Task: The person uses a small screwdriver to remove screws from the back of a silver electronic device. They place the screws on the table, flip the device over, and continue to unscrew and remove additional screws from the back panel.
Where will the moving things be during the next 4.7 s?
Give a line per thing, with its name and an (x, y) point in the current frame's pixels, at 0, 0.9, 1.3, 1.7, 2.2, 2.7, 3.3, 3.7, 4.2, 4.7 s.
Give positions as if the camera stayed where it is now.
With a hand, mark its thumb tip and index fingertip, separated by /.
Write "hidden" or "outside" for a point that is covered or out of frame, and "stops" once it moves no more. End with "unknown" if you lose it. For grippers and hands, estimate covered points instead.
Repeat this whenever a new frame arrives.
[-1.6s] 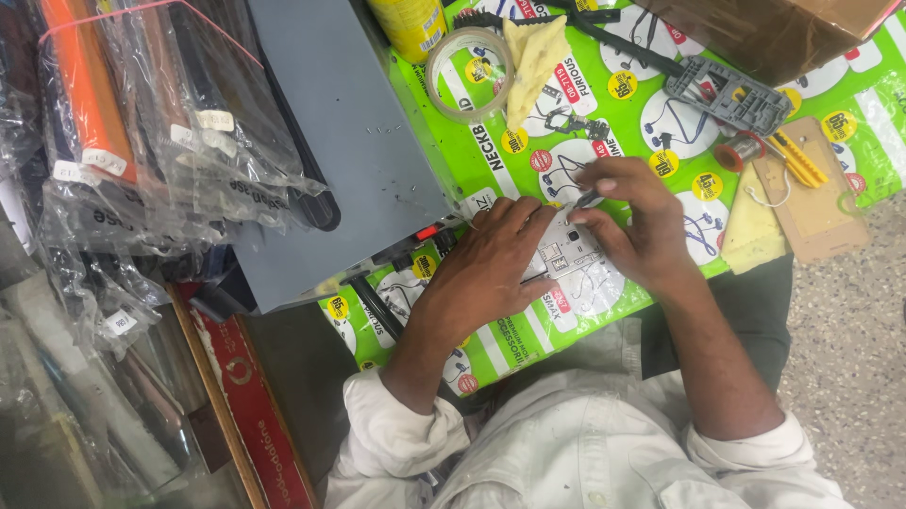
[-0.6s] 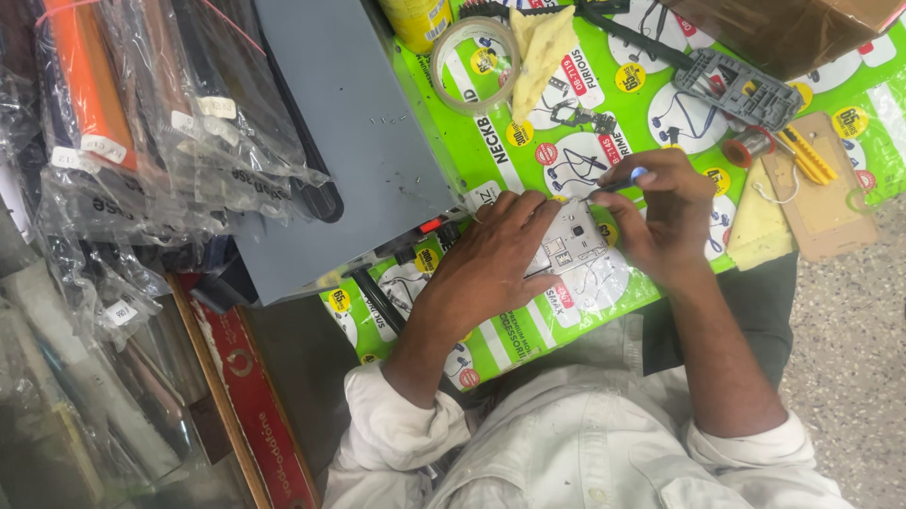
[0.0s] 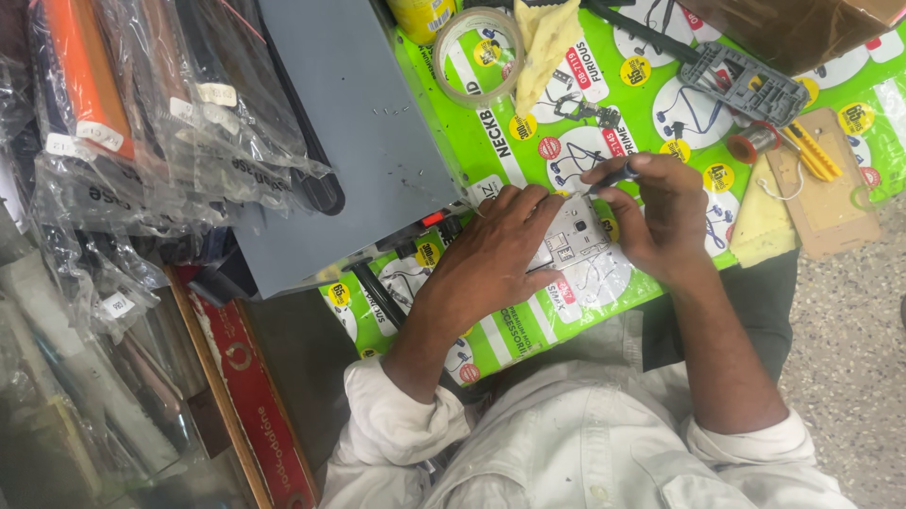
blue precision screwdriver: (610, 180) (618, 168) (611, 161) (622, 162) (583, 158) (580, 164) (562, 84) (381, 90) (650, 179) (613, 194)
left hand: (554, 281)/(560, 198) (545, 282)/(551, 204) (545, 284)/(551, 209) (547, 290)/(551, 204) (540, 296)/(545, 180) (537, 299)/(541, 187) (541, 297)/(547, 212) (540, 304)/(539, 227) (547, 282)/(539, 213) (550, 275)/(542, 199)
right hand: (607, 194)/(633, 157) (576, 211)/(580, 190) (586, 208)/(585, 196) (594, 215)/(587, 204) (589, 223)/(589, 193) (611, 222)/(590, 197) (550, 223)/(540, 170) (399, 181)/(406, 156) (618, 187)/(652, 130) (579, 208)/(625, 173)

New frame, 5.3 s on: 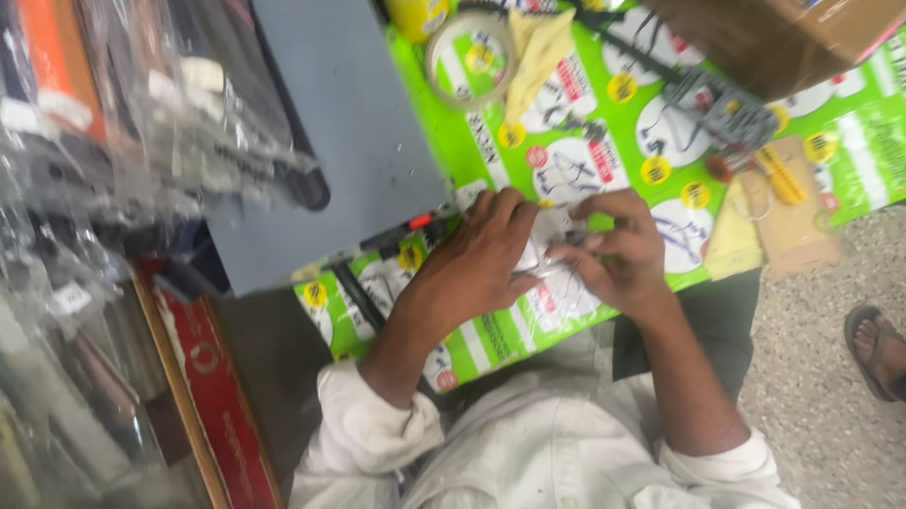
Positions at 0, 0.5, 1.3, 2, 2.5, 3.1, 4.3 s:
blue precision screwdriver: (576, 238) (590, 255) (593, 240) (582, 242) (573, 243) (579, 239) (587, 234)
left hand: (533, 287)/(533, 218) (556, 293)/(561, 216) (544, 292)/(543, 217) (537, 290)/(535, 213) (538, 293)/(535, 215) (537, 292)/(532, 218) (552, 286)/(556, 234)
right hand: (553, 249)/(595, 240) (597, 259)/(603, 260) (579, 244)/(609, 232) (580, 248)/(595, 240) (585, 251)/(590, 238) (582, 251)/(604, 228) (584, 253)/(614, 227)

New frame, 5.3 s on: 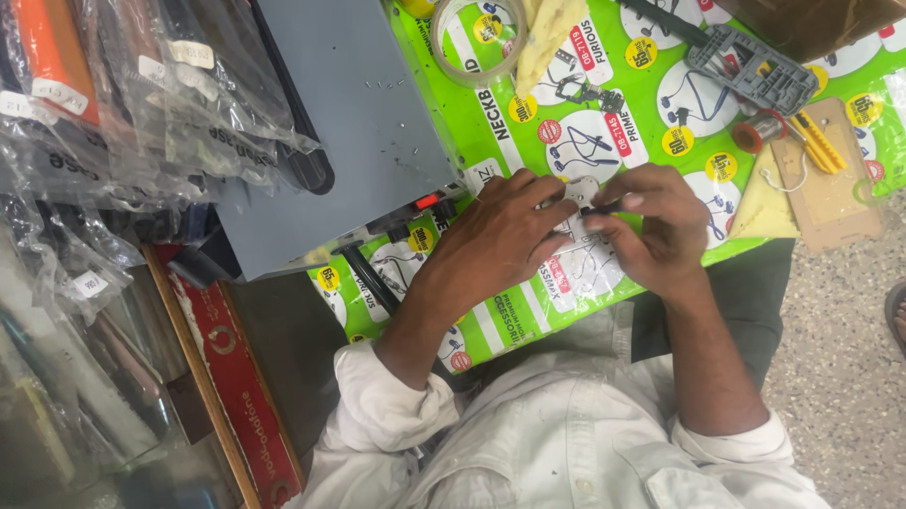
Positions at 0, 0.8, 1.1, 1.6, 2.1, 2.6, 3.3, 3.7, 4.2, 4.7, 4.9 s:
blue precision screwdriver: (604, 208) (629, 202) (645, 193) (645, 191) (644, 189) (641, 197) (628, 195) (646, 185) (702, 181) (665, 188) (652, 186)
silver smartphone body: (573, 219) (573, 219) (573, 219) (589, 252) (537, 250) (529, 252) (529, 252) (529, 252) (569, 238) (566, 220) (564, 217)
left hand: (566, 252)/(572, 219) (571, 251)/(578, 229) (572, 249)/(578, 232) (572, 262)/(568, 260) (562, 273)/(562, 256) (553, 235)/(543, 230) (377, 169)/(363, 143) (497, 225)/(504, 202) (563, 279)/(584, 206) (569, 257)/(569, 174) (568, 254)/(566, 169)
right hand: (591, 220)/(628, 198) (629, 209)/(667, 183) (645, 197)/(691, 172) (642, 198)/(690, 166) (635, 199)/(679, 168) (636, 205)/(678, 180) (625, 200)/(665, 179) (643, 191)/(690, 171) (685, 190)/(770, 171) (657, 195)/(706, 176) (642, 194)/(685, 172)

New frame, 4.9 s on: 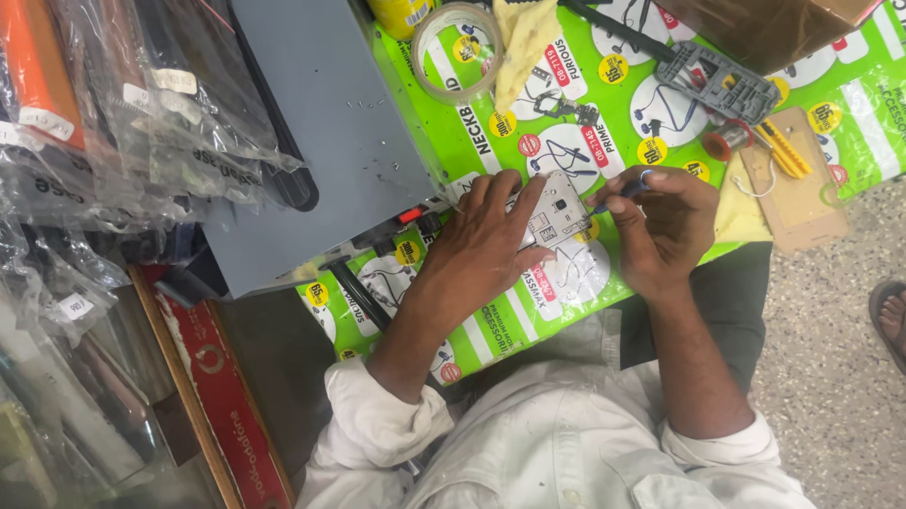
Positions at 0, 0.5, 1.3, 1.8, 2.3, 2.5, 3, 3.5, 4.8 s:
blue precision screwdriver: (623, 192) (612, 194) (606, 196) (604, 196) (605, 214) (597, 214) (590, 215) (609, 202) (575, 214)
silver smartphone body: (542, 225) (538, 223) (538, 223) (538, 223) (538, 223) (538, 223) (538, 223) (538, 223) (538, 202)
left hand: (547, 260)/(541, 178) (538, 265)/(533, 177) (532, 269)/(530, 180) (530, 272)/(528, 182) (535, 266)/(532, 185) (534, 266)/(531, 185) (535, 269)/(537, 187) (535, 259)/(535, 180) (537, 245)/(549, 182)
right hand: (615, 201)/(653, 178) (611, 202)/(640, 178) (607, 204)/(633, 183) (607, 208)/(630, 186) (593, 223)/(619, 204) (602, 227)/(612, 212) (581, 235)/(609, 213) (605, 213)/(629, 185) (589, 226)/(596, 217)

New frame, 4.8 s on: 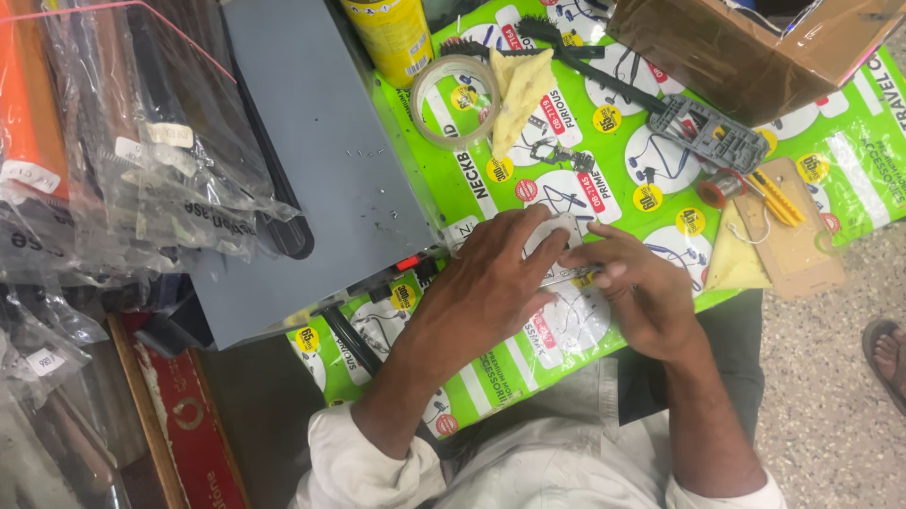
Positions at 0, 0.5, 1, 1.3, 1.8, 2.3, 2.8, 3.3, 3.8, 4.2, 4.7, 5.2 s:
blue precision screwdriver: (587, 270) (617, 247) (630, 246) (620, 256) (638, 248) (675, 220) (626, 245) (615, 232) (607, 226) (616, 229) (621, 245) (607, 237)
left hand: (546, 303)/(560, 237) (536, 302)/(541, 235) (538, 304)/(532, 231) (536, 305)/(530, 232) (537, 307)/(531, 234) (535, 304)/(531, 233) (527, 306)/(523, 234) (525, 313)/(520, 244) (524, 316)/(528, 249) (519, 316)/(523, 249) stops
right hand: (602, 282)/(612, 276) (616, 259)/(638, 231) (616, 250)/(657, 220) (601, 261)/(646, 242) (626, 260)/(666, 226) (626, 251)/(636, 227) (601, 286)/(600, 261) (592, 284)/(602, 265) (579, 282)/(610, 262) (592, 285)/(597, 260) (592, 287)/(591, 272) (593, 295)/(587, 276)

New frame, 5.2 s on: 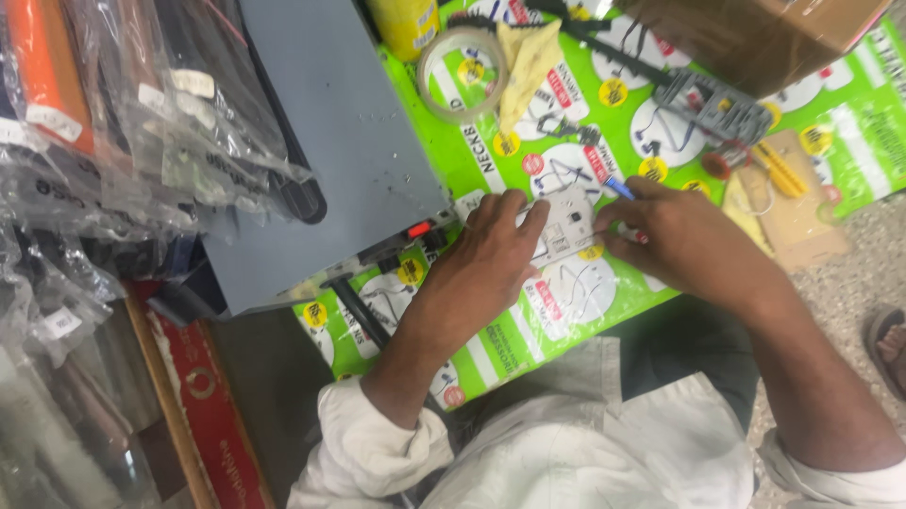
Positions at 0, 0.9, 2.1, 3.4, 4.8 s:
blue precision screwdriver: (620, 188) (634, 203) (594, 228) (653, 191) (643, 201)
silver smartphone body: (553, 229) (563, 221) (554, 207) (557, 225) (558, 230)
left hand: (533, 270)/(542, 203) (553, 256)/(551, 209) (535, 246)/(541, 242) (531, 250)/(541, 251) (550, 264)/(546, 256)
right hand: (606, 246)/(601, 228) (611, 215)/(685, 160) (585, 236)/(620, 215) (648, 186)/(710, 157) (639, 195)/(695, 161)

